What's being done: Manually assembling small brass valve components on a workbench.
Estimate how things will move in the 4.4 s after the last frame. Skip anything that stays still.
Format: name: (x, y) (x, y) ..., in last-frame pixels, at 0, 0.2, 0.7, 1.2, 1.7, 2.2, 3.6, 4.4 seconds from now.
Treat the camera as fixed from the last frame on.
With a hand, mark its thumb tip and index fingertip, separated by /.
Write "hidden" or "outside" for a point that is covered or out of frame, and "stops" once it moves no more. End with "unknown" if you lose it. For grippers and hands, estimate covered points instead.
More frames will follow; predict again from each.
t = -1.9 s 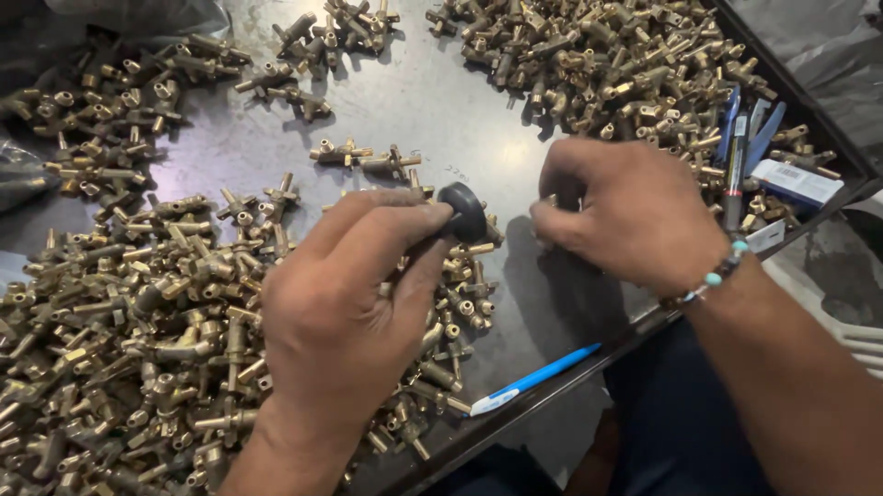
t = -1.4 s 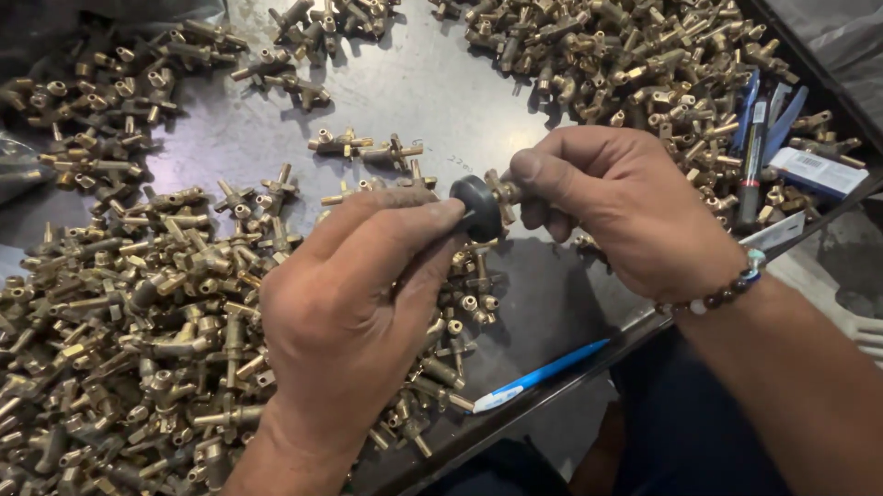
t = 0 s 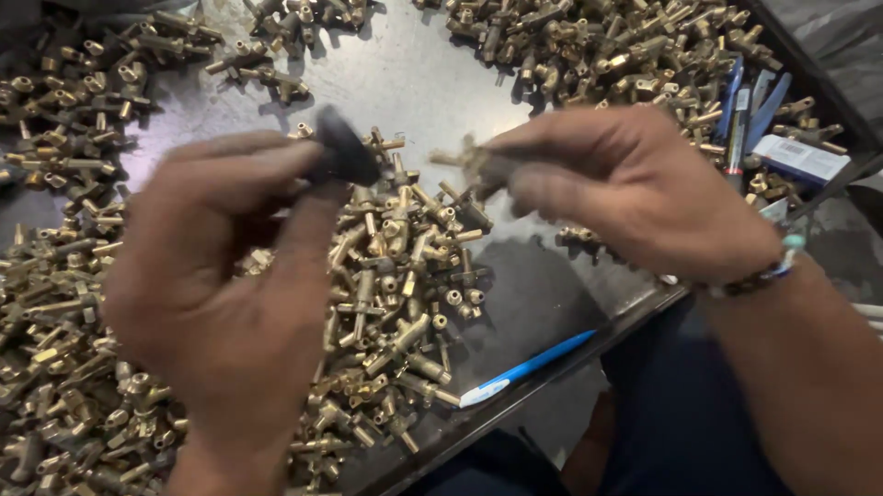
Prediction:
black round knob: (344, 149) (374, 165) (426, 191) (433, 198) (434, 214) (451, 217) (419, 197) (414, 226)
small brass valve: hidden (580, 222) (536, 177) (477, 187) (466, 211) (491, 212) (458, 195) (437, 224)
left hand: (335, 169)/(298, 157) (354, 183)/(334, 176) (407, 218)/(391, 188) (412, 225)/(400, 190) (410, 229)/(405, 204) (434, 246)/(430, 218) (400, 224)/(388, 186) (382, 226)/(387, 209)
right hand: (520, 150)/(499, 154) (524, 245)/(536, 195) (552, 195)/(553, 178) (520, 181)/(510, 167) (485, 236)/(481, 215) (508, 195)/(492, 194) (482, 210)/(459, 168) (452, 236)/(459, 221)

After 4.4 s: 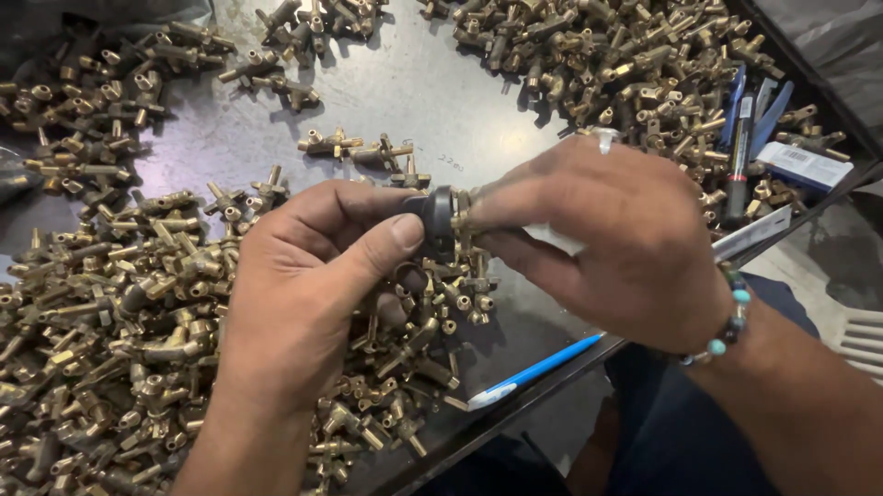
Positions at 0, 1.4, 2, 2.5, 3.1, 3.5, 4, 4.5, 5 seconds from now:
black round knob: (436, 223) (437, 201) (439, 210) (434, 197) (436, 211) (440, 253) (277, 309) (382, 253) (419, 236)
handful of brass valves: hidden (574, 87) (562, 152) hidden hidden hidden hidden hidden hidden
small brass valve: hidden hidden (521, 164) (498, 155) (473, 209) (469, 253) hidden hidden hidden
small brass valve: hidden hidden hidden hidden hidden hidden hidden (487, 152) (477, 213)
left hand: (405, 223)/(409, 207) (422, 226)/(414, 192) (425, 232)/(418, 201) (419, 216)/(409, 188) (413, 233)/(409, 199) (410, 280)/(406, 230) (262, 350)/(240, 316) (366, 291)/(349, 257) (399, 269)/(387, 226)
right hand: (475, 234)/(485, 219) (530, 106)/(560, 12) (530, 181)/(561, 145) (525, 169)/(520, 146) (490, 225)/(479, 206) (482, 259)/(465, 254) (476, 190)/(486, 125) (511, 166)/(497, 149) (499, 236)/(478, 211)

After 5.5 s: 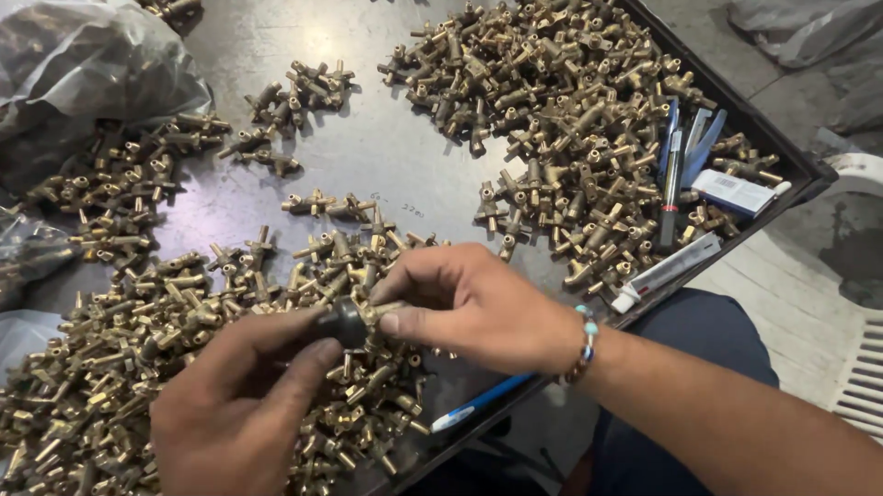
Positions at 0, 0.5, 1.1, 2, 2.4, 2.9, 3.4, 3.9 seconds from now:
black round knob: (345, 322) (256, 349) (328, 325) (361, 301) (310, 348) (280, 351) (358, 306) (376, 298)
small brass valve: hidden hidden (436, 210) (387, 297) (353, 322) hidden hidden hidden
small brass valve: hidden hidden hidden hidden hidden (498, 249) (412, 274) (406, 293)
left hand: (328, 352)/(312, 313) (245, 381)/(228, 361) (318, 356)/(299, 328) (347, 325)/(338, 298) (298, 375)/(281, 351) (271, 384)/(246, 362) (345, 335)/(322, 310) (371, 324)/(350, 301)
right hand: (389, 323)/(378, 312) (471, 211)/(442, 188) (455, 214)/(443, 183) (395, 304)/(396, 302) (389, 306)/(379, 271) (507, 259)/(508, 232) (443, 267)/(417, 263) (427, 279)/(406, 289)

